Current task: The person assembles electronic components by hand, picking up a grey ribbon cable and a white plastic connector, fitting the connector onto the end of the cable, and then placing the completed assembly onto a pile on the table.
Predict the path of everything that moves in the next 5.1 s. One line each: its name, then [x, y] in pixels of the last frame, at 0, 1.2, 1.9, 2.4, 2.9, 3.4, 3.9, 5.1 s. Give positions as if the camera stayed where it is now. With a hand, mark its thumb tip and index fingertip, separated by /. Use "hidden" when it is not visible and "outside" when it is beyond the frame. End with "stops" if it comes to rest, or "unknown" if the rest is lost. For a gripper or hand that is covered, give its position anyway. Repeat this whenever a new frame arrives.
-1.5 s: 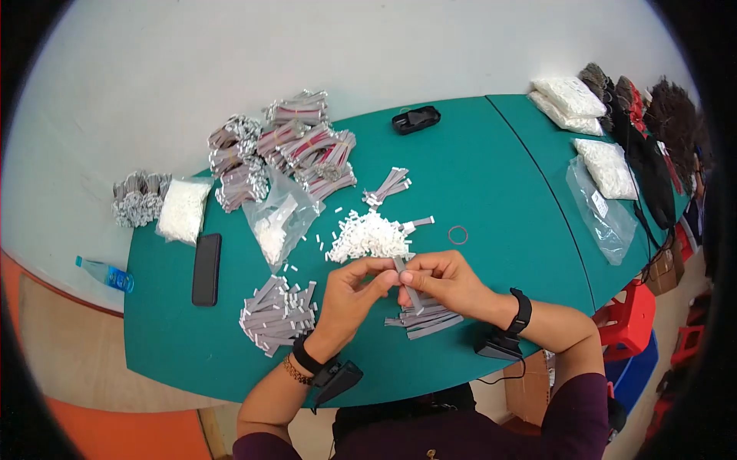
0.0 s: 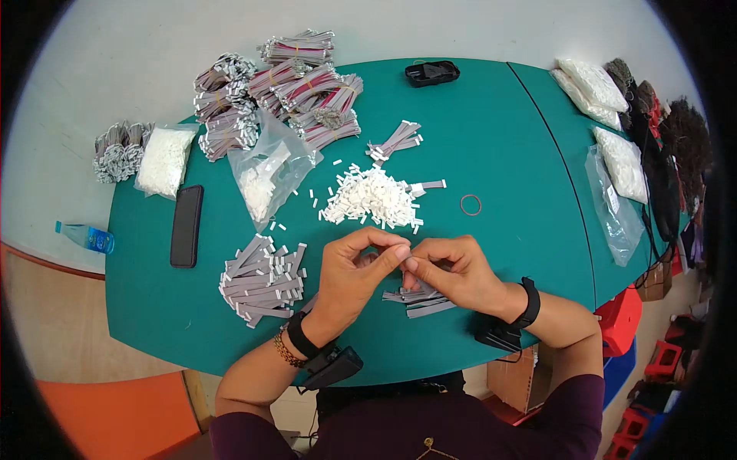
grey ribbon cable: [412, 262] [426, 273] [411, 255] [411, 246] [413, 239] [415, 241] [410, 247] [408, 255]
white plastic connector: hidden hidden hidden hidden hidden [390, 232] [393, 239] [399, 247]
left hand: [404, 252]/[405, 249] [403, 251]/[404, 245] [404, 249]/[404, 247] [391, 233]/[391, 232] [367, 225]/[370, 215] [386, 234]/[384, 232] [388, 241]/[393, 234] [393, 249]/[400, 239]
right hand: [413, 263]/[407, 276] [414, 253]/[408, 262] [410, 260]/[408, 261] [416, 248]/[410, 255] [419, 243]/[413, 251] [420, 246]/[412, 254] [417, 253]/[409, 258] [414, 260]/[410, 268]

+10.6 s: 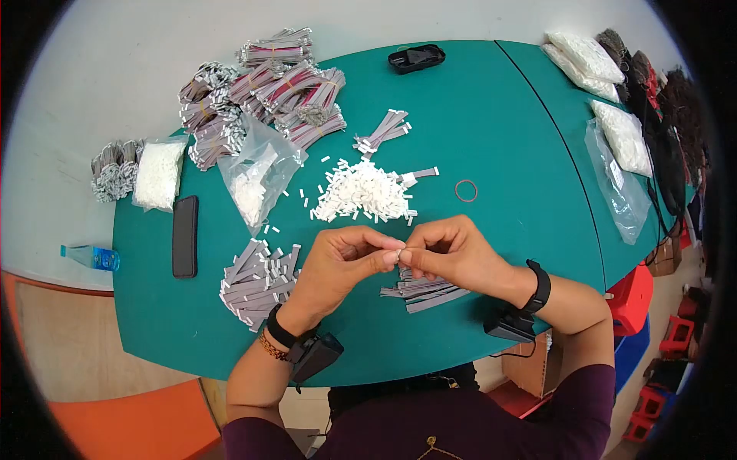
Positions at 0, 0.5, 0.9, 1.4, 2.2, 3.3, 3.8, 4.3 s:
grey ribbon cable: [401, 254] [400, 252] [399, 251] [393, 257] [389, 257] [385, 258] [398, 254] [291, 276]
white plastic connector: [398, 253] [396, 251] [395, 249] [395, 253] [392, 251] [390, 249] [354, 262] [320, 273]
left hand: [393, 258]/[398, 247] [390, 254]/[396, 246] [388, 246]/[398, 238] [391, 246]/[386, 263] [386, 244]/[382, 264] [388, 240]/[386, 262] [392, 252]/[378, 268] [255, 277]/[249, 292]
right hand: [404, 254]/[415, 270] [402, 255]/[414, 271] [404, 252]/[409, 266] [401, 258]/[409, 271] [398, 259]/[403, 274] [397, 255]/[399, 269] [406, 249]/[409, 266] [428, 269]/[428, 261]

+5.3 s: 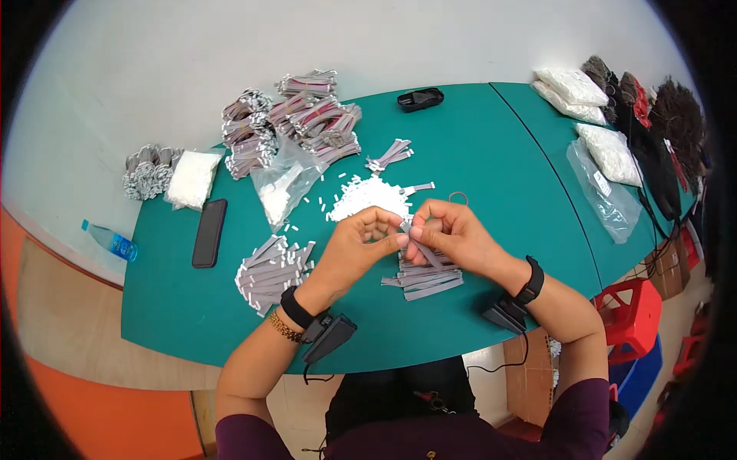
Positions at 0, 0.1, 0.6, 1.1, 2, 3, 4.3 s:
grey ribbon cable: [426, 250] [426, 248] [419, 254] [417, 262] [422, 263] [410, 240] [405, 248]
left hand: [404, 237]/[403, 227] [407, 234]/[407, 227] [402, 235]/[405, 231] [400, 241]/[405, 236] [396, 235]/[403, 242] [349, 219]/[353, 211] [393, 250]/[400, 241]
right hand: [416, 230]/[417, 233] [417, 228]/[418, 232] [410, 238]/[408, 249] [408, 247]/[407, 257] [410, 242]/[406, 257] [412, 240]/[409, 252] [410, 255]/[409, 266]

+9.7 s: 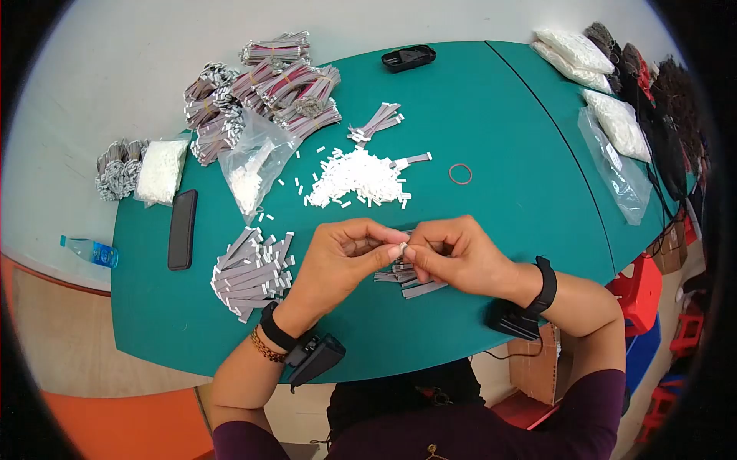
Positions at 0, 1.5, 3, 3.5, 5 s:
white plastic connector: [402, 246] [404, 248] [408, 250] [405, 245] [388, 236]
left hand: [398, 252]/[402, 240] [394, 252]/[408, 237] [401, 254]/[411, 241] [399, 248]/[409, 234] [385, 238]/[393, 226]
right hand: [411, 253]/[415, 267] [415, 255]/[419, 269] [411, 254]/[422, 262] [412, 252]/[417, 258] [411, 242]/[410, 245]

